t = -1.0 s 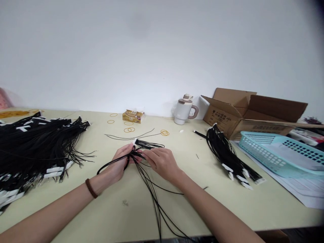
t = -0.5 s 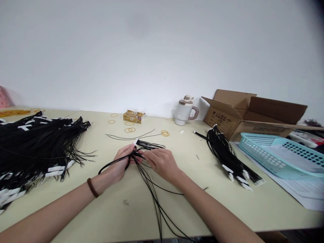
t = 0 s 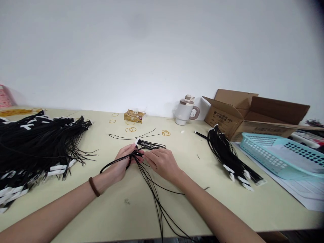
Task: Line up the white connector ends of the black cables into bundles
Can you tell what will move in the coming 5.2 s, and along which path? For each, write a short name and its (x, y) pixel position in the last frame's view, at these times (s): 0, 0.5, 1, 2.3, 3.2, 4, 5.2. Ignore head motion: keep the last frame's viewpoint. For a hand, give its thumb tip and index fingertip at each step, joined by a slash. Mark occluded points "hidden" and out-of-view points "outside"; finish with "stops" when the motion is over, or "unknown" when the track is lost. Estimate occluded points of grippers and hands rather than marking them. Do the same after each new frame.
black cable bundle with white connectors: (136, 153) (136, 153) (136, 152) (137, 153) (137, 152) (137, 154) (131, 148)
left hand: (138, 144)/(139, 149) (138, 144)/(140, 149) (139, 145)/(140, 149) (140, 145)/(141, 150) (139, 145)/(142, 150) (141, 145)/(141, 150) (132, 145)/(132, 144)
right hand: (145, 155)/(143, 154) (144, 157)/(144, 157) (143, 157)/(148, 161) (144, 157)/(144, 157) (144, 157)/(145, 158) (141, 162)/(146, 165) (174, 133)/(171, 132)

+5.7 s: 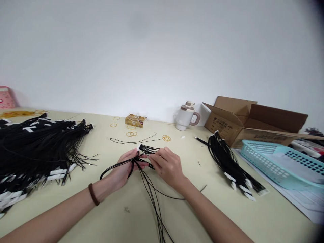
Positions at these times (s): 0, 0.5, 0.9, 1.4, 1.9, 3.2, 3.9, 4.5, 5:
black cable bundle with white connectors: (138, 158) (141, 161) (142, 162) (139, 159) (141, 161) (143, 162) (142, 163) (136, 153) (137, 157)
left hand: (139, 150)/(142, 154) (143, 153)/(148, 158) (144, 154)/(150, 159) (141, 153)/(143, 156) (143, 155)/(147, 158) (144, 153)/(148, 160) (146, 155)/(150, 160) (139, 148)/(138, 151) (139, 152)/(140, 154)
right hand: (150, 157)/(151, 159) (151, 158)/(150, 160) (151, 158)/(151, 161) (151, 158)/(151, 161) (151, 157)/(151, 160) (151, 157)/(150, 161) (151, 156)/(150, 161) (168, 142)/(170, 140) (147, 164)/(141, 164)

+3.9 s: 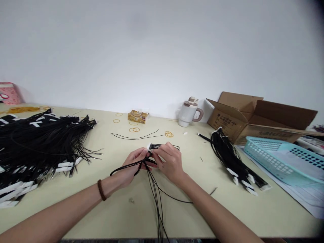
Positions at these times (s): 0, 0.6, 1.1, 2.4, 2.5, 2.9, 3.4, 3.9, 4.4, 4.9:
black cable bundle with white connectors: (146, 159) (140, 149) (141, 152) (141, 152) (141, 152) (141, 152) (141, 152) (141, 152) (146, 157) (141, 149)
left hand: (150, 150)/(154, 155) (143, 144)/(142, 147) (143, 148)/(143, 149) (142, 145)/(147, 148) (142, 144)/(148, 148) (142, 144)/(147, 149) (141, 144)/(147, 148) (142, 144)/(146, 149) (147, 149)/(150, 156) (142, 144)/(142, 147)
right hand: (155, 152)/(154, 157) (171, 138)/(173, 137) (150, 159)/(145, 159) (155, 152)/(155, 154) (155, 152)/(156, 155) (156, 152)/(157, 157) (157, 151)/(157, 156) (157, 150)/(157, 157) (154, 151)/(153, 156) (171, 139)/(174, 138)

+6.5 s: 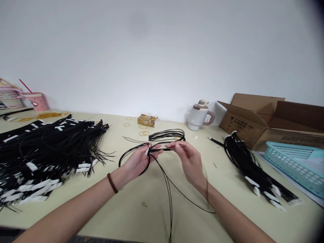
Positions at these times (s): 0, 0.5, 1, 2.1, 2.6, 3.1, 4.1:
black cable bundle with white connectors: (151, 148) (150, 150) (154, 153) (156, 159) stops
left hand: (153, 146)/(153, 146) (152, 147)/(153, 148) (154, 148)/(160, 151) (160, 151)/(164, 154) (157, 153)/(157, 154) (158, 157)/(159, 158) (157, 156)/(159, 159)
right hand: (177, 147)/(172, 148) (177, 149)/(173, 148) (167, 156)/(168, 158) (167, 156)/(163, 155) (157, 169)/(154, 169) (157, 170)/(158, 172) (157, 168)/(153, 167)

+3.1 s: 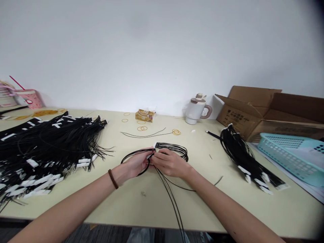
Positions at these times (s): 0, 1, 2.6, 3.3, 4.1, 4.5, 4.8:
black cable bundle with white connectors: (153, 153) (153, 153) (149, 147) (151, 149) (154, 151) stops
left hand: (155, 151)/(156, 152) (154, 150)/(156, 152) (150, 140)/(153, 143) unknown
right hand: (154, 163)/(155, 164) (154, 161)/(151, 160) (174, 139)/(171, 139) (162, 149)/(163, 155) stops

